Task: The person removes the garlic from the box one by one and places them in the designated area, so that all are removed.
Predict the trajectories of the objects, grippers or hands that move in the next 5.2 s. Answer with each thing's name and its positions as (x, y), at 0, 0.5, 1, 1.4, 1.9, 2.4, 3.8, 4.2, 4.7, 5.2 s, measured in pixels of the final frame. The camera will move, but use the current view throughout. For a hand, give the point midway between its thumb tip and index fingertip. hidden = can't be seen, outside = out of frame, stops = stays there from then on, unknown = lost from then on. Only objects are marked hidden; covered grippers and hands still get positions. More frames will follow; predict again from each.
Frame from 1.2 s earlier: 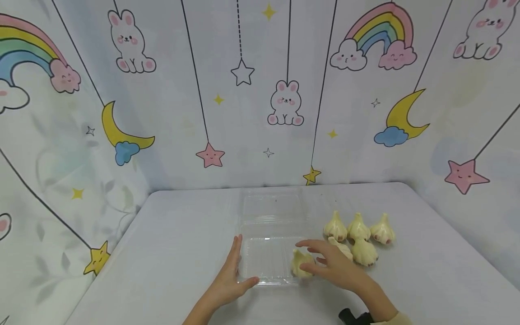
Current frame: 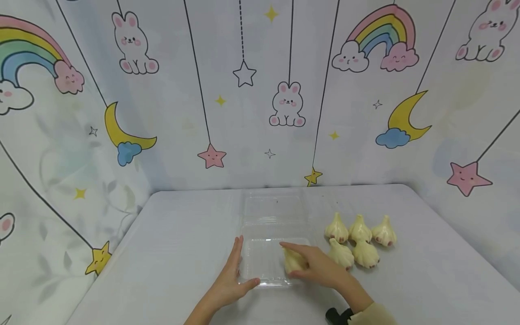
pale yellow garlic bulb: (295, 262) (294, 259) (302, 248) (315, 244) (335, 241) (360, 239) (394, 245) (394, 249) (392, 252) (392, 254)
right hand: (286, 260) (285, 256) (297, 245) (312, 240) (334, 237) (359, 233) (393, 239) (392, 244) stops

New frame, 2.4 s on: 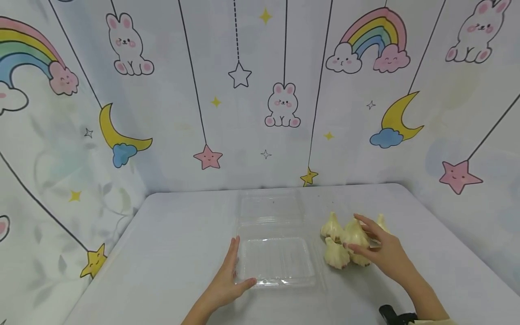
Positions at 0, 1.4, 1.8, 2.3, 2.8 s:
pale yellow garlic bulb: (355, 237) (388, 242) (388, 247) (386, 250) (386, 251)
right hand: (353, 231) (388, 237) (386, 242) stops

